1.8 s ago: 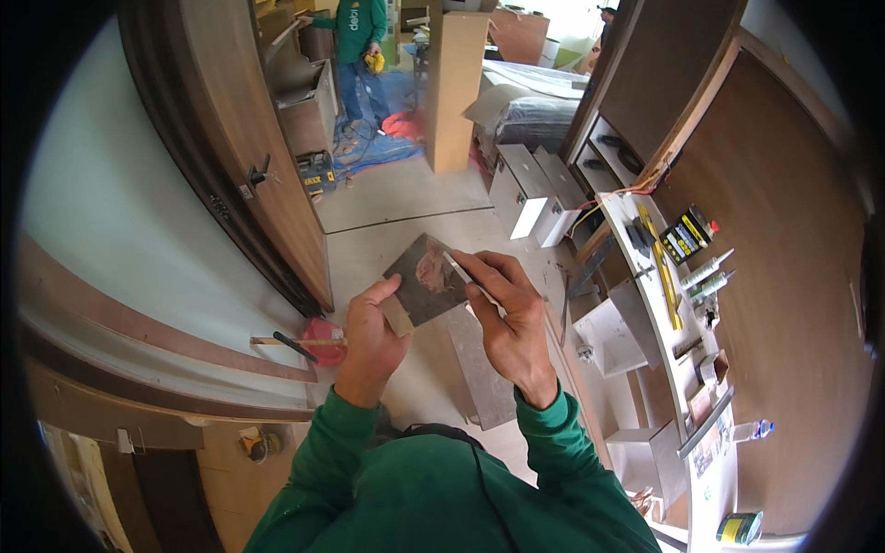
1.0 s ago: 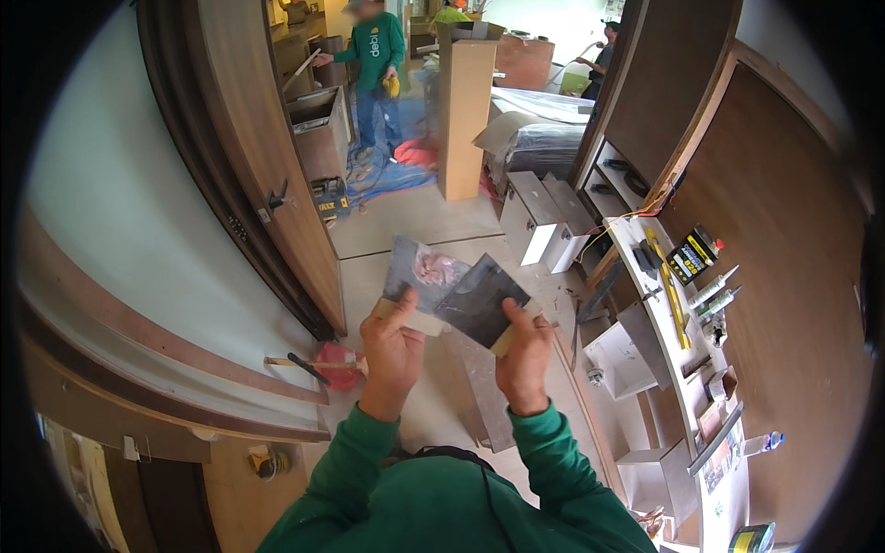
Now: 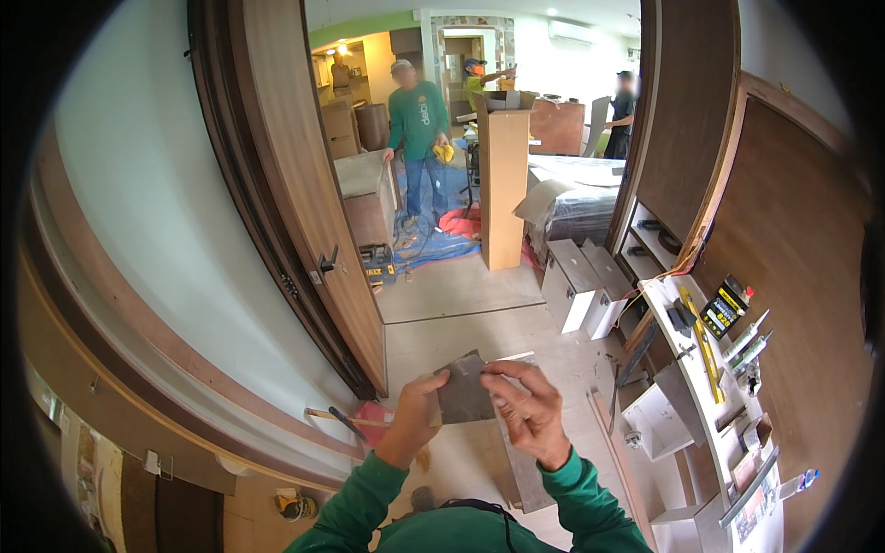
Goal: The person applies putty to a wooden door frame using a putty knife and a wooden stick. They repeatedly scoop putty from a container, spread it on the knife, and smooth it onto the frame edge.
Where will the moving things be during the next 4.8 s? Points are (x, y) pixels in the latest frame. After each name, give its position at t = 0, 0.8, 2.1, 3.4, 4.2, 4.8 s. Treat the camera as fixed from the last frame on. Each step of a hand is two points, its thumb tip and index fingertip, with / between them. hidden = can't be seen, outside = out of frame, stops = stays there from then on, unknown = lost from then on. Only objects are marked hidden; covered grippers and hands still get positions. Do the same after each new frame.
wide metal putty knife with wooden grip: (463, 391) (423, 368) (427, 372) (419, 385) (426, 383) (449, 385)
wide metal putty knife with wooden grip: (489, 387) (506, 387) (466, 399) (455, 409) (482, 396) (488, 369)
left hand: (456, 393)/(458, 375) (396, 353)/(414, 346) (409, 372)/(419, 369) (405, 387)/(415, 386) (405, 365)/(427, 355) (427, 371)/(445, 357)
right hand: (496, 397)/(484, 378) (514, 399)/(500, 374) (482, 412)/(459, 380) (467, 424)/(444, 389) (492, 422)/(469, 390) (496, 385)/(488, 354)

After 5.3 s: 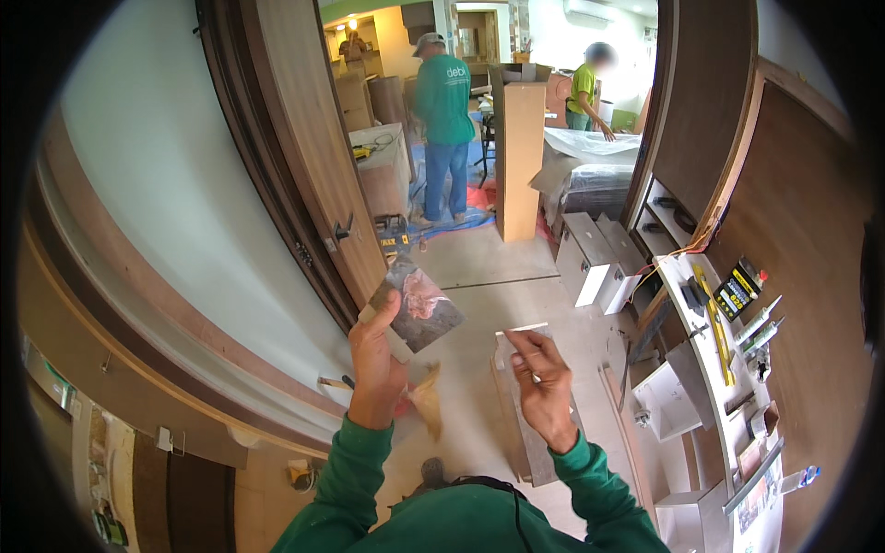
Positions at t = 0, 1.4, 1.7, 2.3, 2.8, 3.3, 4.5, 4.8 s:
wide metal putty knife with wooden grip: (412, 307) (460, 328) (445, 336) (447, 350) (459, 348) (459, 342) (492, 357) (472, 348)
wide metal putty knife with wooden grip: (521, 355) (493, 348) (527, 357) (507, 365) (509, 363) (505, 353) (526, 336) (524, 371)
left hand: (392, 293)/(404, 280) (449, 326)/(469, 315) (415, 327)/(434, 322) (432, 361)/(440, 351) (448, 362)/(453, 351) (450, 355)/(454, 344) (472, 343)/(486, 336) (457, 334)/(465, 327)
right hand: (517, 353)/(511, 330) (502, 390)/(480, 351) (531, 377)/(521, 350) (491, 376)/(480, 347) (502, 367)/(491, 342) (493, 368)/(489, 336) (530, 351)/(522, 328) (519, 388)/(512, 365)

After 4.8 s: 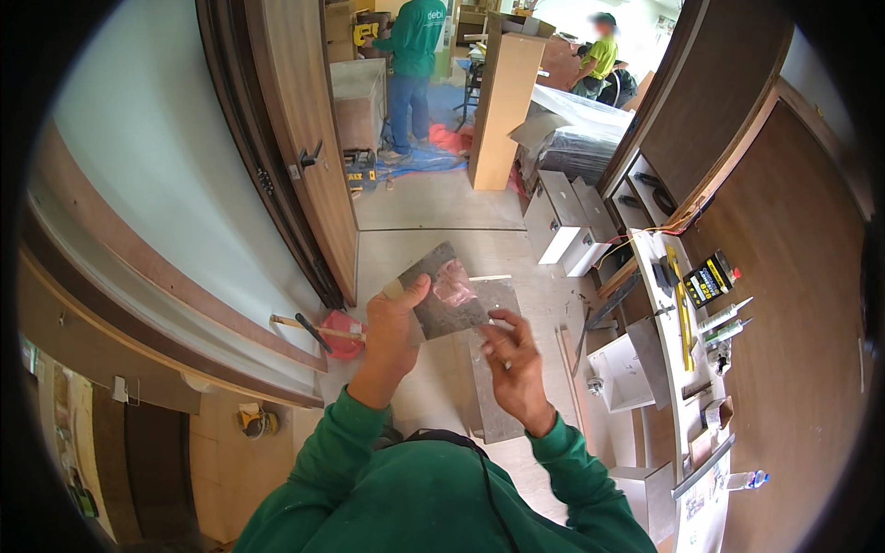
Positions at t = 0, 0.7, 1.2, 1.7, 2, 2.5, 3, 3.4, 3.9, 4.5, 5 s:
wide metal putty knife with wooden grip: (440, 293) (470, 323) (383, 352) (431, 314) (455, 370) (418, 480) (441, 474) (425, 486) (418, 489) (441, 537) outside
wide metal putty knife with wooden grip: (495, 325) (508, 328) (611, 436) outside outside outside (264, 511) (263, 473) (265, 437) (210, 505) outside
thin wooden strip: hidden hidden hidden hidden hidden (371, 515) (371, 515) (371, 515) (377, 517) outside outside
left hand: (425, 276)/(435, 269) (467, 344)/(469, 328) (373, 333)/(378, 329) (438, 293)/(443, 293) (479, 353)/(481, 359) (442, 480)/(439, 484) (433, 494)/(435, 491) (412, 501)/(412, 500) (405, 501)/(409, 502) outside outside
right hand: (488, 343)/(483, 316) (523, 319)/(520, 306) (633, 444)/(628, 429) outside outside outside (250, 517)/(260, 521) (250, 474)/(260, 479) (252, 439)/(259, 443) (193, 503)/(200, 512) outside

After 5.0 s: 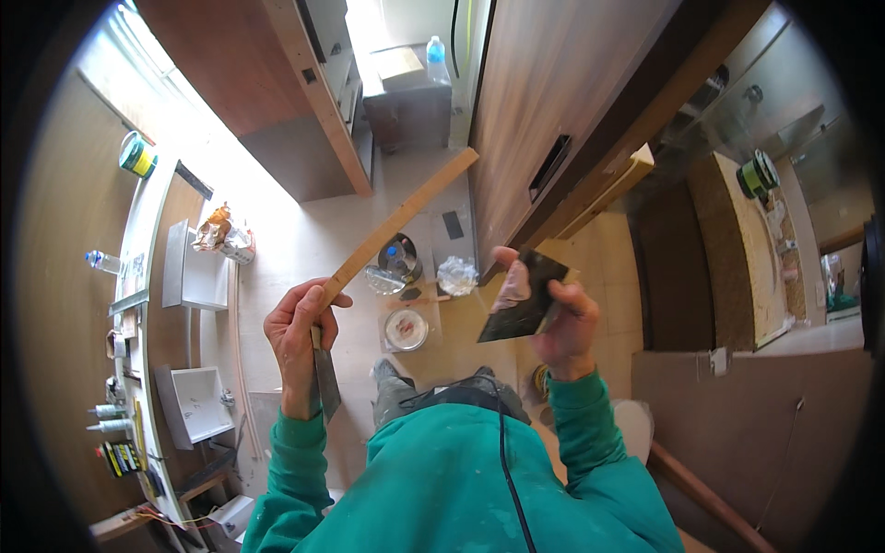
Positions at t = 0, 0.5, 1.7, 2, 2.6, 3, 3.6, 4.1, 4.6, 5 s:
wide metal putty knife with wooden grip: (325, 379) (323, 371) (542, 387) (606, 417) (669, 423) (652, 432) (658, 421) (636, 383) (654, 351) (649, 350)
wide metal putty knife with wooden grip: (523, 297) (513, 233) (698, 223) (733, 240) (753, 264) (733, 260) (695, 245) (725, 254) (699, 251) (682, 248)
thin wooden strip: (394, 224) (425, 233) (644, 292) (696, 324) (721, 363) (706, 365) (703, 356) (688, 306) (698, 263) (696, 267)
left hand: (312, 287)/(330, 280) (320, 274)/(338, 252) (498, 286)/(486, 244) (607, 321)/(576, 266) (689, 332)/(679, 303) (668, 335)/(659, 307) (664, 331)/(661, 302) (636, 279)/(626, 247) (655, 235)/(637, 206) (644, 244)/(629, 211)
right hand: (563, 281)/(515, 247) (555, 223)/(509, 177) (718, 223)/(697, 197) (740, 244)/(736, 225) (748, 272)/(763, 277) (721, 267)/(745, 289) (682, 256)/(713, 271) (715, 272)/(739, 276) (692, 278)/(714, 271) (676, 272)/(701, 267)

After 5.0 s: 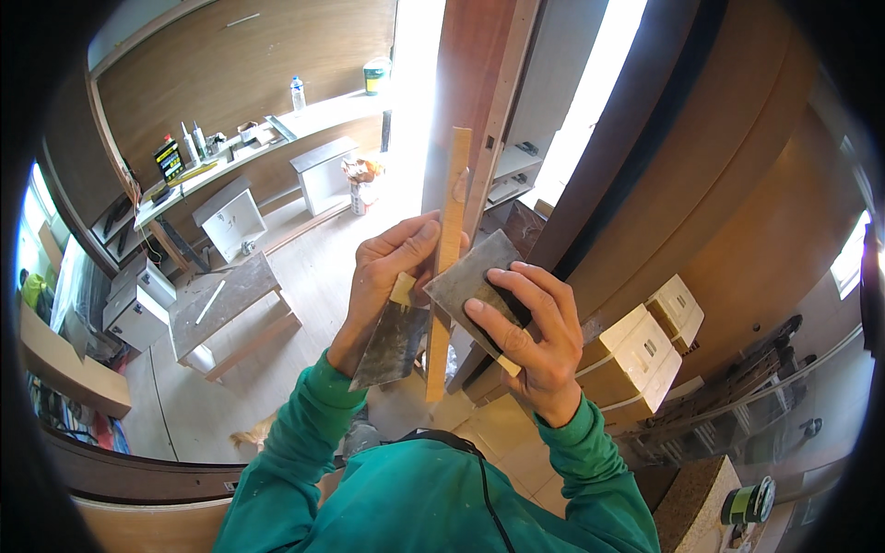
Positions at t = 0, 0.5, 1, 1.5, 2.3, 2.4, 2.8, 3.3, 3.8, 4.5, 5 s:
wide metal putty knife with wooden grip: (391, 339) (401, 342) (401, 337) (412, 326) (472, 293) (478, 294) (492, 310) (467, 303) (542, 257) (631, 238) (591, 335)
wide metal putty knife with wooden grip: (480, 292) (496, 298) (511, 294) (496, 311) (633, 345) (632, 341) (624, 317) (626, 346) (657, 370) (712, 378) (695, 393)
thin wooden strip: (447, 263) (452, 267) (447, 264) (454, 254) (519, 228) (527, 228) (546, 243) (511, 222) (621, 168) (725, 226) (671, 308)
left hand: (426, 219)/(455, 225) (429, 218)/(458, 223) (422, 213)/(454, 224) (427, 202)/(458, 212) (493, 165)/(529, 181) (503, 165)/(538, 180) (533, 184)/(559, 197) (489, 167)/(510, 173) (602, 124)/(624, 115) (734, 174)/(747, 187) (673, 272)/(681, 287)
right hand: (481, 340)/(474, 304) (488, 344)/(487, 310) (501, 333)/(502, 299) (492, 354)/(486, 320) (647, 361)/(645, 336) (646, 363)/(644, 334) (633, 341)/(630, 305) (643, 355)/(642, 324) (683, 366)/(684, 338) (740, 308)/(706, 285) (692, 327)/(655, 324)

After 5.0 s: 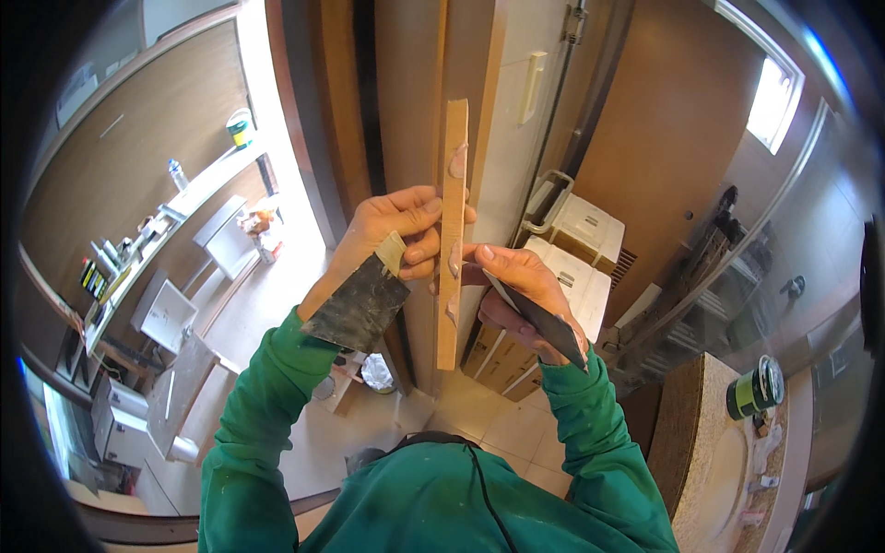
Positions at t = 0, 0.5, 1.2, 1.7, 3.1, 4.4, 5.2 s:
wide metal putty knife with wooden grip: (359, 301) (357, 333) (359, 422) (363, 464) (345, 481) (349, 481) (354, 475)
wide metal putty knife with wooden grip: (539, 319) (520, 341) (527, 329) (333, 368) (307, 406) (309, 405) (316, 399)
thin wooden strip: (452, 235) (475, 254) (592, 268) (511, 297) (475, 295) stops
left hand: (434, 196)/(462, 207) (397, 237)/(402, 224) (532, 369)/(514, 342) (332, 400)/(338, 406) (309, 430)/(317, 438) (312, 430)/(319, 438) (316, 424)/(326, 425)
right hand: (485, 245)/(445, 260) (482, 267)/(452, 268) (577, 271)/(570, 261) (496, 316)/(498, 308) (467, 312)/(474, 301) stops

